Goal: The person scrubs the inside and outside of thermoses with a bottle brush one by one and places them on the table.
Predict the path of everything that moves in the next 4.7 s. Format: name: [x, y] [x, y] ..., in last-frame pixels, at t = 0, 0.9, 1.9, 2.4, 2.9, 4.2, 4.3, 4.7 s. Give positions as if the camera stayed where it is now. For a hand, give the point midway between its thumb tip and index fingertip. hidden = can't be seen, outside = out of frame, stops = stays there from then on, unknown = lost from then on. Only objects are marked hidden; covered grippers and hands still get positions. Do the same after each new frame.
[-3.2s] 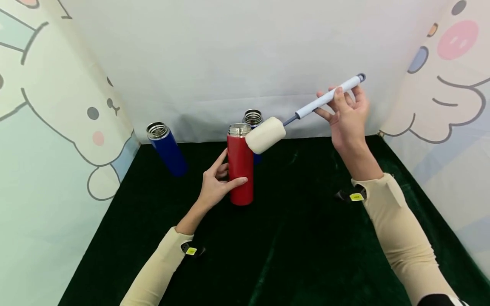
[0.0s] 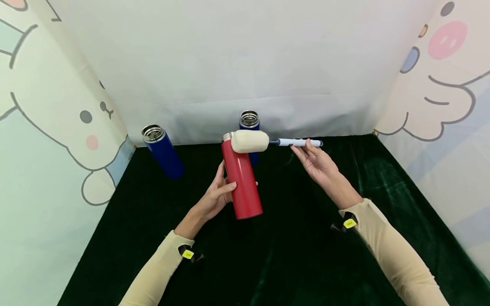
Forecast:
red thermos: [241, 177] [234, 165] [247, 179] [238, 172] [233, 166] [246, 174] [246, 173] [240, 171]
sponge bottle brush with light blue handle: [278, 142] [285, 174] [278, 146] [278, 162] [284, 178] [282, 148] [279, 148] [279, 166]
left hand: [231, 167] [219, 162] [233, 173] [225, 171] [223, 165] [234, 174] [232, 173] [229, 172]
right hand: [310, 137] [314, 160] [309, 142] [308, 155] [310, 168] [306, 146] [305, 147] [303, 160]

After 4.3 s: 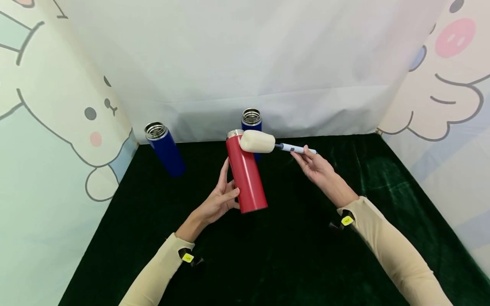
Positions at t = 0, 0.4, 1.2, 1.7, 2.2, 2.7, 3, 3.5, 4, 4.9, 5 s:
sponge bottle brush with light blue handle: [281, 147] [280, 165] [285, 164] [285, 146] [284, 155] [285, 162] [287, 173] [289, 179] [285, 158] [280, 154] [280, 157]
right hand: [307, 146] [305, 159] [307, 156] [310, 144] [308, 150] [309, 157] [310, 163] [312, 167] [306, 152] stops

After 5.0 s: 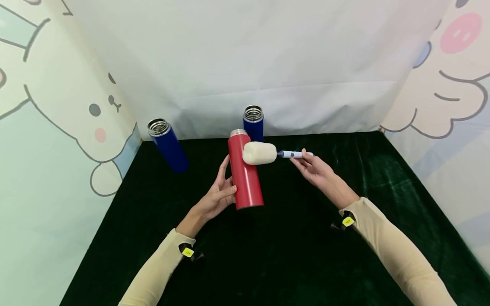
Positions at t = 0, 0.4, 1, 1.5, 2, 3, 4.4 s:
red thermos: [245, 170] [239, 164] [243, 169] [244, 170] [237, 163] [228, 158] [228, 157]
sponge bottle brush with light blue handle: [281, 154] [285, 175] [281, 164] [279, 143] [285, 145] [292, 165] [300, 168]
left hand: [232, 170] [227, 165] [229, 169] [232, 170] [225, 163] [214, 158] [216, 157]
right hand: [305, 150] [304, 162] [298, 153] [306, 139] [315, 141] [331, 143] [344, 149]

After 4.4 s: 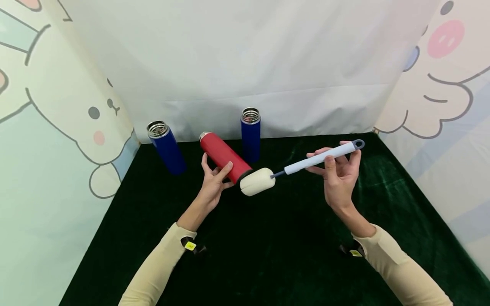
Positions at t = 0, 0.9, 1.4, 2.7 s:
red thermos: [226, 158] [227, 155] [218, 152] [211, 142]
sponge bottle brush with light blue handle: [296, 167] [295, 172] [302, 172] [308, 167]
left hand: [215, 157] [217, 157] [213, 156] [208, 148]
right hand: [338, 148] [331, 153] [334, 151] [310, 136]

